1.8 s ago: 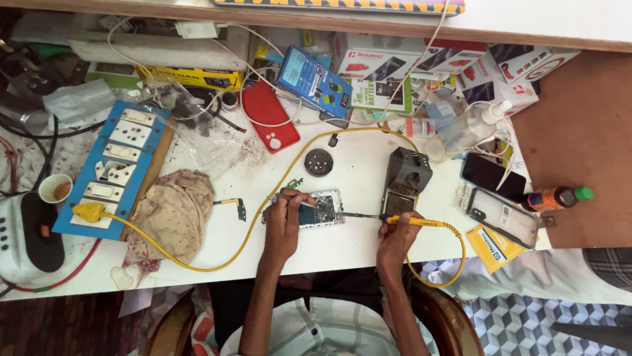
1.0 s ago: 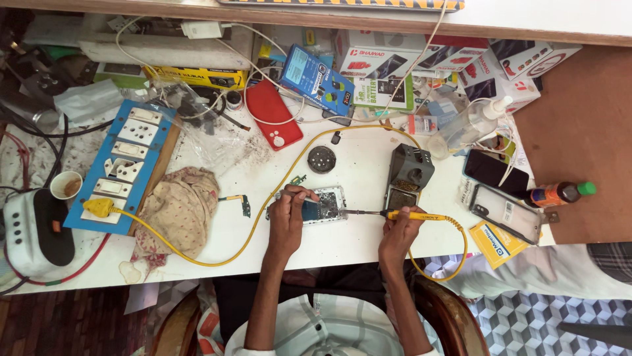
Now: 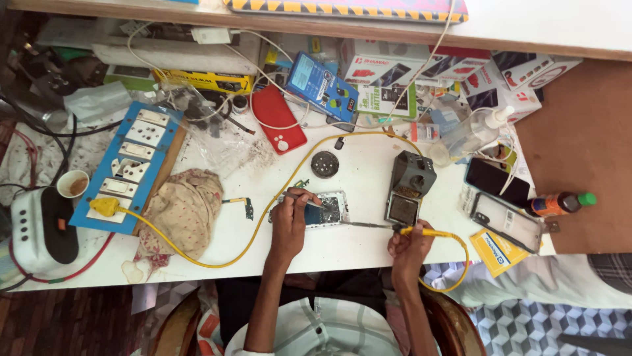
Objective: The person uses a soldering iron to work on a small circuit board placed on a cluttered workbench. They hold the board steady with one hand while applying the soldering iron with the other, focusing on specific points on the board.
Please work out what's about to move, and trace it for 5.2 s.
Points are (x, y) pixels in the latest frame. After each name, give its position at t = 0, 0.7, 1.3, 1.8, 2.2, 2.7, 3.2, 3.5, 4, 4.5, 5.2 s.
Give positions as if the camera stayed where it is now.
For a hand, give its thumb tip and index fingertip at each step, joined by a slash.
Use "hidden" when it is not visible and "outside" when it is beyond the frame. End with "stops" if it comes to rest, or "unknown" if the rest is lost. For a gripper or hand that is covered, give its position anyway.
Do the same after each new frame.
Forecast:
yellow-handled soldering iron: (405, 230) (392, 225) (395, 230) (398, 232) (409, 223) (404, 228) (400, 225) (400, 226) (398, 226) stops
right hand: (421, 224)/(417, 221) (404, 221)/(404, 222) (408, 225)/(408, 227) (411, 226)/(412, 228) (425, 217)/(415, 225) (421, 220)/(404, 223) (412, 219)/(401, 221) (411, 219)/(403, 223) (408, 222)/(403, 223) stops

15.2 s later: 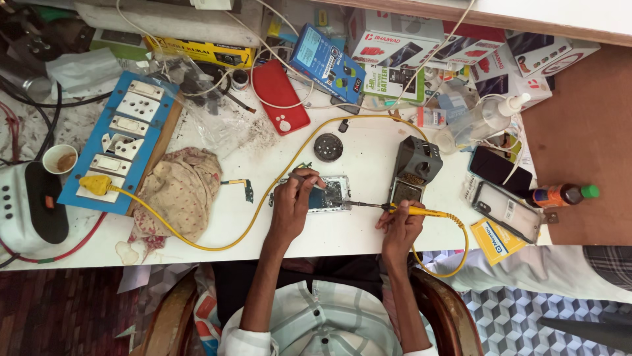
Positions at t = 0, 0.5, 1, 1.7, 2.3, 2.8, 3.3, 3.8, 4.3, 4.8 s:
yellow-handled soldering iron: (396, 208) (398, 211) (401, 211) (399, 211) (397, 210) (395, 210) (401, 213) (397, 216) (396, 220) (405, 219)
right hand: (406, 202)/(401, 203) (408, 206)/(406, 206) (412, 207)/(408, 208) (410, 207)/(407, 207) (408, 206)/(404, 206) (406, 206)/(403, 205) (414, 209)/(410, 211) (407, 212)/(406, 213) (406, 216)/(409, 219) (417, 215)/(415, 217)

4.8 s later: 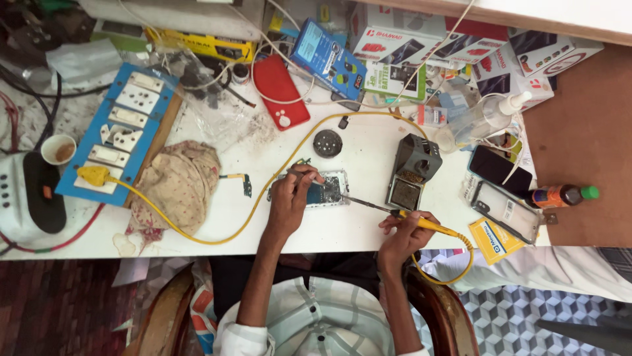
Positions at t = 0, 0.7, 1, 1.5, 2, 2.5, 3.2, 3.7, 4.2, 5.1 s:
yellow-handled soldering iron: (405, 217) (399, 208) (398, 208) (395, 205) (399, 202) (396, 202) (399, 203) (399, 208) stops
right hand: (417, 213)/(415, 215) (409, 200)/(404, 202) (407, 200)/(402, 202) (404, 195)/(397, 199) (411, 193)/(402, 198) (405, 195)/(400, 196) (410, 194)/(404, 197) (410, 201)/(407, 205) (405, 202)/(401, 207) (413, 206)/(404, 210)

